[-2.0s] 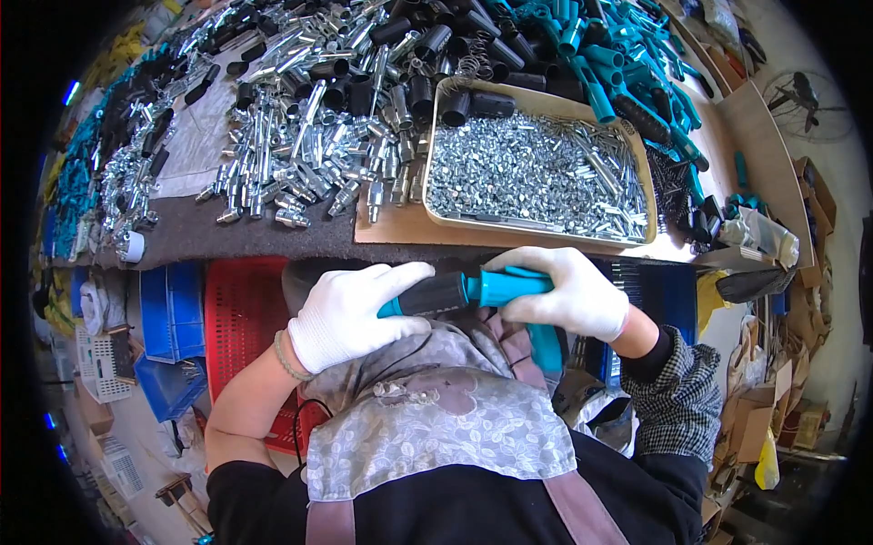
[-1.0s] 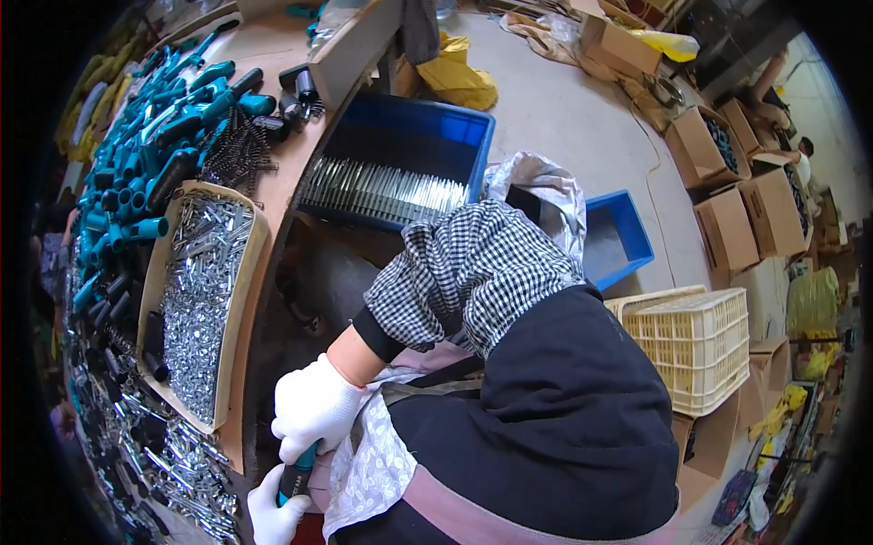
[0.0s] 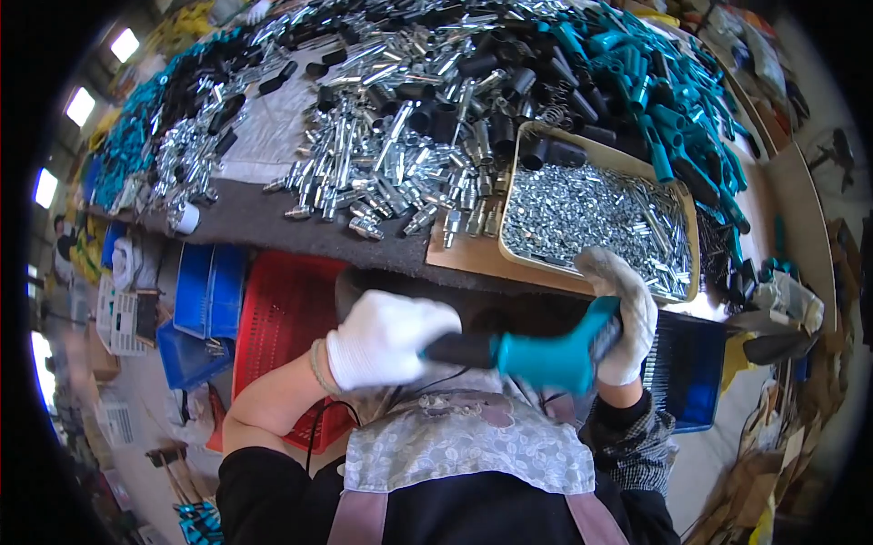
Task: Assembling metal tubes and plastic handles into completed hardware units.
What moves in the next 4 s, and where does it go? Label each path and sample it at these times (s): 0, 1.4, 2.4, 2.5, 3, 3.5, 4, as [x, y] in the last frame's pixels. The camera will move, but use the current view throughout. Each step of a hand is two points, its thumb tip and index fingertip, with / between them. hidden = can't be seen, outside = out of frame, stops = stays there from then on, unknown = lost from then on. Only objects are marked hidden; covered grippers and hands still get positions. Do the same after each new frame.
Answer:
teal and black pistol-grip handle: [507, 353] [487, 372] [485, 331] [492, 335] [516, 351] [541, 354] [534, 355]
threaded metal hex fitting: hidden hidden [378, 288] [394, 291] [427, 322] [424, 315] [433, 325]
left hand: [441, 353]/[452, 330] [431, 369]/[430, 357] [377, 284]/[383, 276] [398, 289]/[400, 282] [430, 338]/[434, 311] [427, 308]/[429, 316] [435, 337]/[440, 321]
right hand: [644, 289]/[594, 270] [540, 299]/[525, 299] [457, 346]/[446, 293] [462, 349]/[452, 298] [469, 363]/[466, 328] [468, 345]/[476, 315] [475, 360]/[473, 332]

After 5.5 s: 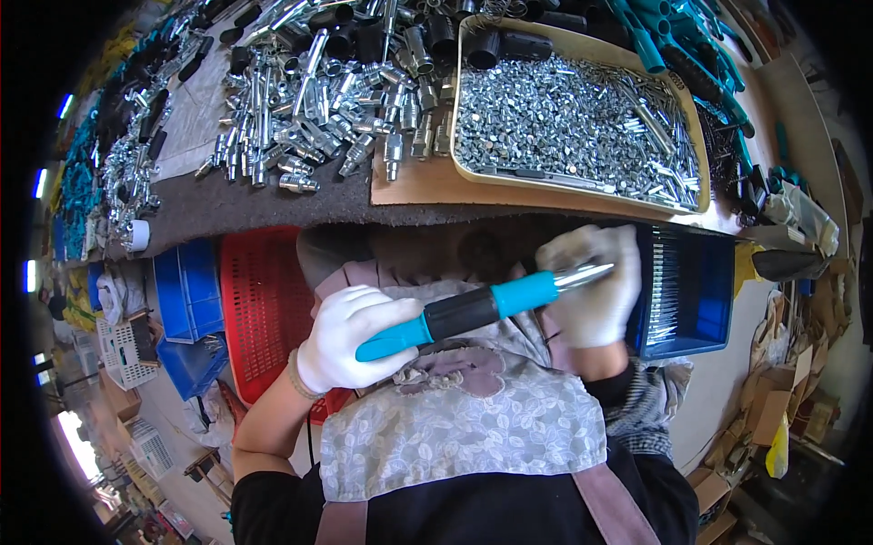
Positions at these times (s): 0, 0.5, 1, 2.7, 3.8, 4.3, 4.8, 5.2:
teal and black pistol-grip handle: [464, 312] [459, 258] [467, 245] [402, 252] [320, 310] [361, 307] [349, 321] [338, 321]
threaded metal hex fitting: [595, 271] hidden hidden hidden [357, 254] [385, 252] hidden hidden
left hand: [412, 345]/[420, 298] [455, 300]/[457, 269] [484, 280]/[474, 256] [457, 273]/[450, 257] [338, 339]/[339, 344] [352, 336]/[357, 345] [344, 338]/[344, 343] [345, 290]/[344, 293]
right hand: [620, 226]/[595, 257] [463, 207]/[461, 207] [442, 203]/[438, 204] [472, 229]/[469, 223] [504, 273]/[495, 271] [544, 280]/[539, 272] unknown

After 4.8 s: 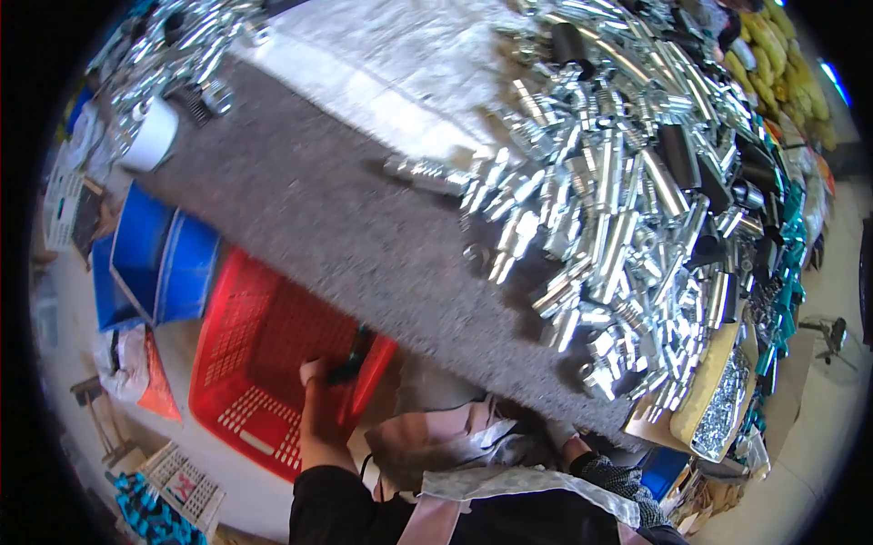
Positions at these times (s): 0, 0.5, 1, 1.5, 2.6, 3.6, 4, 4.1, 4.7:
teal and black pistol-grip handle: [349, 362] [343, 362] [335, 361] [326, 359] hidden hidden hidden hidden hidden
slotted metal tube with stem: [694, 239] [694, 239] [694, 239] [694, 239] [694, 239] [712, 361] [669, 480] [663, 495] [642, 498]
shiny metal sleeve tube: hidden hidden hidden hidden hidden hidden [672, 456] [657, 468] [633, 483]
left hand: [318, 359]/[313, 361] [350, 317]/[344, 316] [397, 267]/[390, 265] unknown

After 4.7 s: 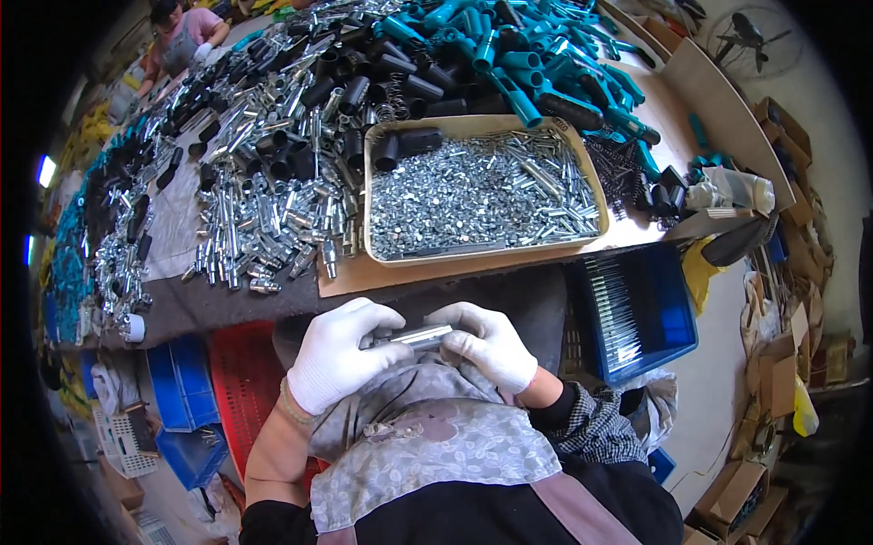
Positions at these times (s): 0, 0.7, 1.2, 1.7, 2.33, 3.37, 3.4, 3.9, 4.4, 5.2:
slotted metal tube with stem: [393, 339] [400, 331] [396, 323] [406, 345] [459, 363] [436, 346] [434, 346] [401, 310] [370, 324] [371, 359]
shiny metal sleeve tube: [426, 335] [431, 318] [432, 309] [443, 339] [470, 364] [459, 337] [459, 337] [420, 294] [383, 307] [401, 347]
small coil spring: hidden hidden hidden hidden hidden [480, 327] [481, 327] [443, 277] [398, 287] [427, 335]
thin metal valve rod: hidden hidden hidden hidden hidden hidden hidden [442, 329] [414, 343] [476, 315]
left hand: [402, 350]/[398, 321] [403, 344]/[405, 317] [408, 335]/[403, 304] [421, 365]/[419, 325] [451, 381]/[465, 354] [443, 364]/[447, 329] [441, 364]/[445, 329] [404, 331]/[402, 288] [371, 340]/[368, 313] [384, 371]/[380, 342]
right hand: [443, 339]/[429, 323] [515, 213]/[533, 202] [550, 215]/[561, 195] [458, 347]/[447, 327] [473, 346]/[464, 366] [610, 276]/[611, 266] [612, 275]/[615, 262] [448, 336]/[435, 318] [418, 352]/[413, 341] [489, 316]/[488, 309]

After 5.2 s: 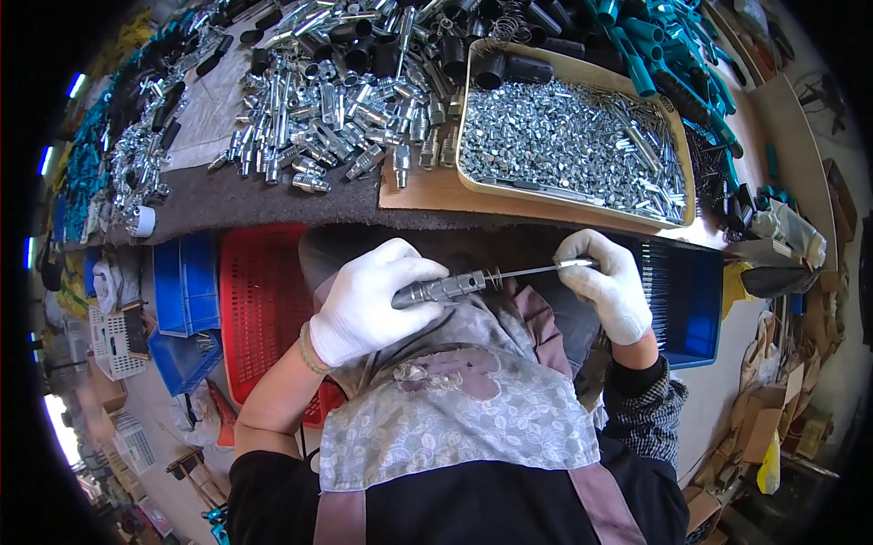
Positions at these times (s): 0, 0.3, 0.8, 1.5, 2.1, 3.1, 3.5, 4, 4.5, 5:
slotted metal tube with stem: [426, 293] [443, 302] [445, 305] [453, 296] [437, 286] [437, 279] [441, 279] [436, 303] [438, 328] hidden
shiny metal sleeve tube: [461, 285] [475, 293] [478, 294] [491, 285] [474, 274] [473, 266] [477, 266] hidden hidden hidden
small coil spring: [494, 278] [504, 283] hidden hidden hidden [496, 257] [504, 257] hidden hidden hidden
thin metal valve rod: [548, 268] [525, 278] [514, 284] hidden hidden hidden hidden hidden hidden hidden
teal plastic sleeve: [638, 74] [638, 74] [638, 74] [638, 74] [638, 74] [657, 153] [638, 202] [490, 295] [488, 319] [493, 304]
left hand: [435, 308]/[438, 274] [445, 318]/[441, 286] [451, 323]/[454, 287] [459, 312]/[462, 280] [445, 301]/[446, 269] [442, 296]/[445, 263] [448, 296]/[449, 263] [464, 324]/[466, 273] [471, 352]/[475, 303] [492, 327]/[505, 280]
right hand: [563, 272]/[561, 265] [524, 288]/[520, 279] [496, 300]/[505, 277] [525, 259]/[479, 253] [600, 212]/[567, 194] [665, 134]/[676, 130] [648, 227]/[625, 191] [503, 313]/[497, 277] [498, 336]/[489, 286] [502, 301]/[490, 265]

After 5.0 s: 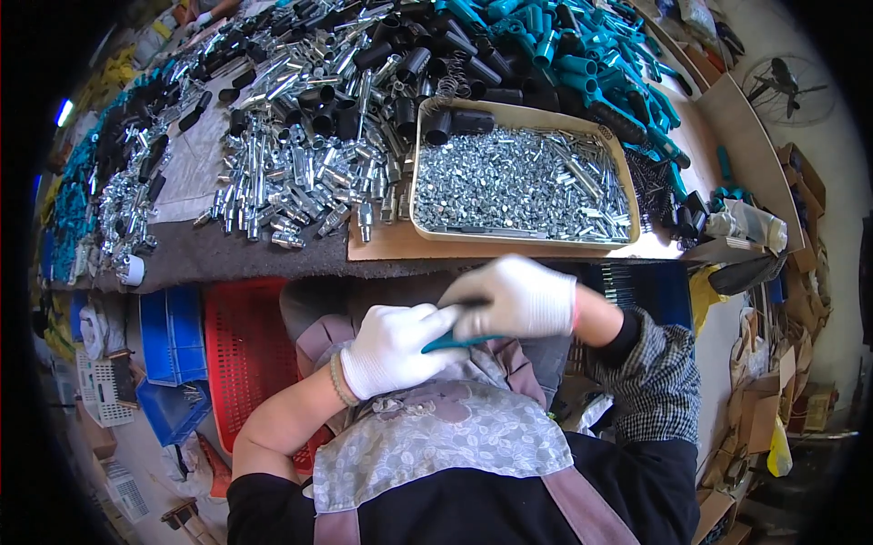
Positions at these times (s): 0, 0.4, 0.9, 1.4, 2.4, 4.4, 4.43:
shiny metal sleeve tube: hidden [459, 320] [438, 317] hidden hidden hidden hidden
teal plastic sleeve: [457, 338] [458, 321] [437, 319] [428, 320] [437, 333] [419, 330] [419, 332]
left hand: [458, 359]/[464, 315] [445, 350]/[446, 305] [425, 350]/[422, 304] [422, 341]/[423, 303] [426, 362]/[437, 320] [421, 347]/[419, 273] [421, 348]/[418, 274]
right hand: [463, 334]/[451, 303] [511, 134]/[509, 134] [501, 140]/[501, 132] [457, 319]/[456, 305] [435, 351]/[450, 328] [444, 340]/[429, 306] [444, 339]/[429, 308]

